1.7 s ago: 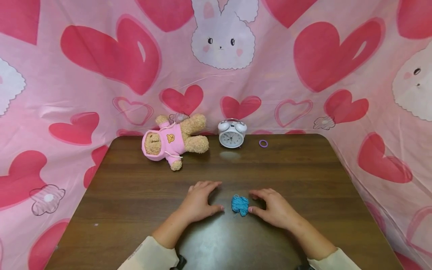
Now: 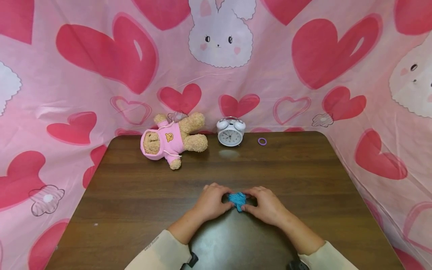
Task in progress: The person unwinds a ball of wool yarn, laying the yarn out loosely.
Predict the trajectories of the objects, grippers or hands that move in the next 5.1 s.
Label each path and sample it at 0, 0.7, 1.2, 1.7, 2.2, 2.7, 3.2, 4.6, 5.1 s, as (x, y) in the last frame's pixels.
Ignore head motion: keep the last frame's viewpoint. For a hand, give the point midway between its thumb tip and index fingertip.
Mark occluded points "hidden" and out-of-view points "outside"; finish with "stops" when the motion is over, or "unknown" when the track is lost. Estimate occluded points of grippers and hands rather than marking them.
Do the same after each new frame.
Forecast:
blue ball of yarn: (238, 200) (237, 191) (236, 184) (236, 182) (235, 185) (233, 191) (230, 190) (207, 178) (201, 181)
left hand: (234, 201) (233, 194) (231, 187) (231, 185) (230, 187) (229, 192) (225, 193) (211, 179) (202, 178)
right hand: (242, 202) (240, 200) (236, 199) (234, 196) (240, 193) (247, 182) (254, 178) (267, 186) (273, 184)

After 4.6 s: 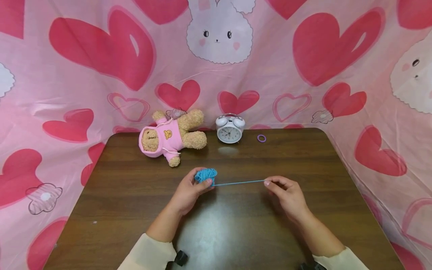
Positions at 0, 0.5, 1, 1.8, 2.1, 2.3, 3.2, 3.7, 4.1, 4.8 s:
blue ball of yarn: (206, 176) (200, 179) (190, 179) (176, 178) (170, 178) (165, 179) (148, 179) (142, 179) (136, 180) (142, 179)
left hand: (210, 177) (202, 176) (192, 176) (176, 175) (170, 175) (166, 175) (149, 175) (142, 176) (136, 177) (142, 175)
right hand: (266, 184) (272, 182) (282, 178) (299, 175) (305, 175) (309, 175) (329, 175) (341, 176) (343, 179) (343, 186)

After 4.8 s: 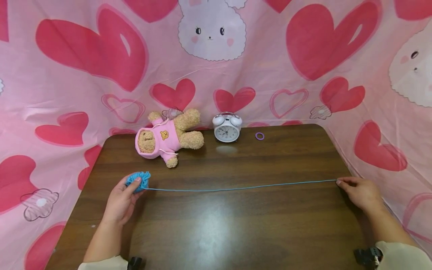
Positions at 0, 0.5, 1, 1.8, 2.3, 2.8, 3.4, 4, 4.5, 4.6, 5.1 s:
blue ball of yarn: (138, 181) (143, 179) (146, 178) (153, 176) (163, 174) (174, 173) (186, 170) (195, 166) (192, 166) (191, 166) (183, 169)
left hand: (138, 177) (143, 177) (146, 175) (153, 172) (163, 170) (174, 170) (187, 167) (196, 163) (194, 163) (192, 163) (184, 165)
right hand: (343, 182) (342, 181) (328, 175) (284, 170) (258, 173) (234, 178) (209, 185) (195, 188) (198, 188) (200, 187) (211, 185)

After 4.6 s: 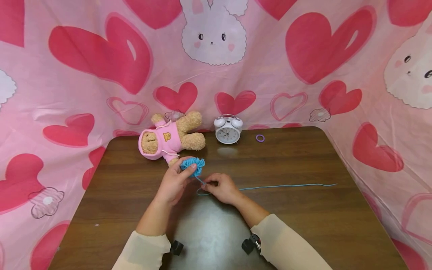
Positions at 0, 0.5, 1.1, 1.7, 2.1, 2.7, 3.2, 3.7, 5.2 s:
blue ball of yarn: (193, 166) (185, 169) (180, 174) (176, 177) (174, 178) (173, 179) (173, 180) (171, 180) (155, 178)
left hand: (194, 163) (187, 165) (181, 171) (177, 174) (175, 175) (174, 178) (174, 179) (172, 178) (154, 177)
right hand: (202, 187) (212, 185) (226, 182) (240, 181) (249, 181) (263, 180) (271, 173) (281, 172) (315, 173)

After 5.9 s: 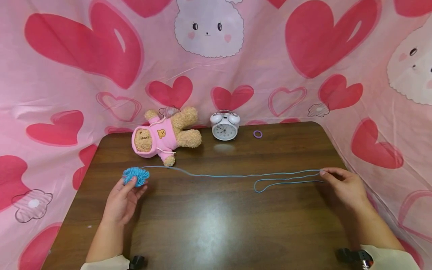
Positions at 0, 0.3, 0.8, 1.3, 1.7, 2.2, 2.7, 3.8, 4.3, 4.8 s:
blue ball of yarn: (136, 176) (129, 178) (119, 179) (118, 179) (119, 180) (121, 179) (125, 176) (155, 167) (173, 163) (188, 162)
left hand: (134, 176) (127, 177) (117, 179) (115, 179) (117, 179) (120, 179) (123, 175) (153, 165) (171, 161) (187, 161)
right hand: (326, 173) (332, 173) (340, 176) (343, 180) (343, 183) (344, 181) (327, 173) (257, 170) (235, 173) (215, 179)

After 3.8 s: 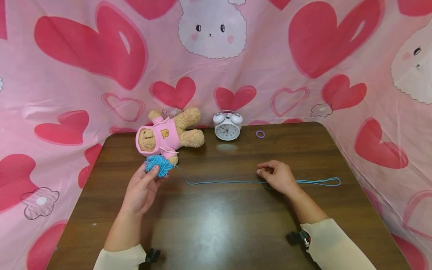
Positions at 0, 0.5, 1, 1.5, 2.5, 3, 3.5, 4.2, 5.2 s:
blue ball of yarn: (159, 166) (176, 162) (191, 161) (195, 160) (177, 163) (170, 166) (163, 166) (157, 167) (147, 166)
left hand: (157, 164) (174, 160) (190, 160) (193, 158) (177, 160) (170, 163) (161, 165) (159, 167) (150, 165)
right hand: (259, 170) (237, 173) (218, 178) (211, 180) (234, 174) (246, 175) (260, 177) (276, 180) (303, 178)

